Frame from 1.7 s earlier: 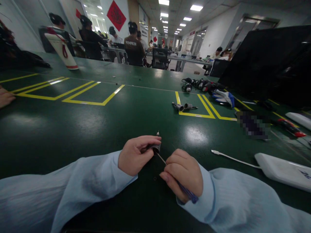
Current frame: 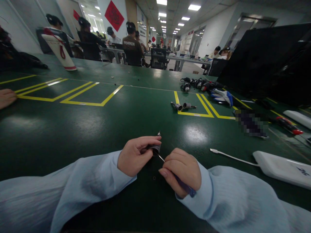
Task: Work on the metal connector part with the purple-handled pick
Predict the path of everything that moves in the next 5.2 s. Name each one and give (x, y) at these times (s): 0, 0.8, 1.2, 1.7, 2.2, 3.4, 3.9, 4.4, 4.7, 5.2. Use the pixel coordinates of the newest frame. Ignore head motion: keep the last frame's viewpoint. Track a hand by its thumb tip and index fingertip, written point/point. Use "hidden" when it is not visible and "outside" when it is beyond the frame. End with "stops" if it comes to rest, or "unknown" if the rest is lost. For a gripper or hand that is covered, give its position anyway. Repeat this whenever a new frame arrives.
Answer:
metal connector part: (156, 147) (156, 147) (156, 147) (153, 139) (155, 144) (155, 145) (155, 145) (155, 146) (156, 135) (158, 134)
purple-handled pick: (176, 177) (186, 173) (189, 170) (181, 171) (175, 169) (174, 173) (174, 174) (174, 174) (177, 152) (177, 150)
tiny dark ring: (154, 178) (154, 178) (164, 180) hidden hidden hidden hidden hidden hidden hidden
left hand: (152, 150)/(163, 144) (152, 151)/(162, 146) (154, 152)/(163, 145) (155, 145)/(156, 131) (155, 147)/(159, 139) (154, 147)/(160, 140) (156, 147)/(161, 140) (155, 147)/(162, 142) (157, 135)/(160, 128) (158, 135)/(163, 129)
right hand: (162, 171)/(163, 176) (173, 164)/(182, 191) (170, 163)/(186, 187) (170, 170)/(170, 176) (162, 168)/(167, 172) (162, 169)/(165, 173) (162, 168)/(165, 173) (162, 169)/(164, 174) (169, 148)/(166, 154) (168, 146)/(165, 152)

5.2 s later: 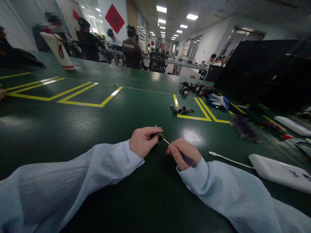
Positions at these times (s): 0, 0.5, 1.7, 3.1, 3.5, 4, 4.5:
purple-handled pick: (179, 152) (179, 153) (180, 152) (186, 146) (185, 140) (183, 147) (180, 153)
left hand: (160, 137)/(164, 131) (160, 137)/(164, 130) (163, 140)/(164, 128) (165, 143)/(165, 131) (163, 138)/(162, 126) stops
right hand: (170, 148)/(167, 154) (170, 148)/(167, 155) (169, 147)/(165, 153) (177, 140)/(173, 153) (181, 133)/(177, 144) (176, 141)/(170, 153) (169, 149)/(164, 155)

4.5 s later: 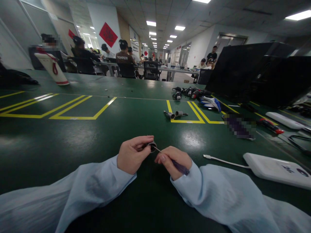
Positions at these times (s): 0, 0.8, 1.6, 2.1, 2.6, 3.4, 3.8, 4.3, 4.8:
metal connector part: (152, 146) (152, 147) (153, 147) (155, 148) (154, 147) (153, 149) (153, 150) (158, 151) (160, 154)
purple-handled pick: (172, 161) (166, 171) (174, 163) (179, 156) (180, 159) (173, 169) (171, 172) (181, 141) (192, 145)
left hand: (153, 147)/(155, 141) (152, 146)/(155, 140) (152, 151)/(157, 142) (154, 155)/(161, 145) (157, 151)/(157, 139) (155, 150)/(157, 141) (154, 150)/(158, 141) (163, 162)/(164, 142) (164, 168)/(164, 149)
right hand: (160, 158)/(156, 165) (158, 170)/(157, 171) (169, 161)/(166, 166) (170, 155)/(171, 160) (173, 158)/(169, 163) (167, 167)/(163, 170) (165, 168)/(160, 170) (172, 141)/(171, 143) (180, 144)/(178, 146)

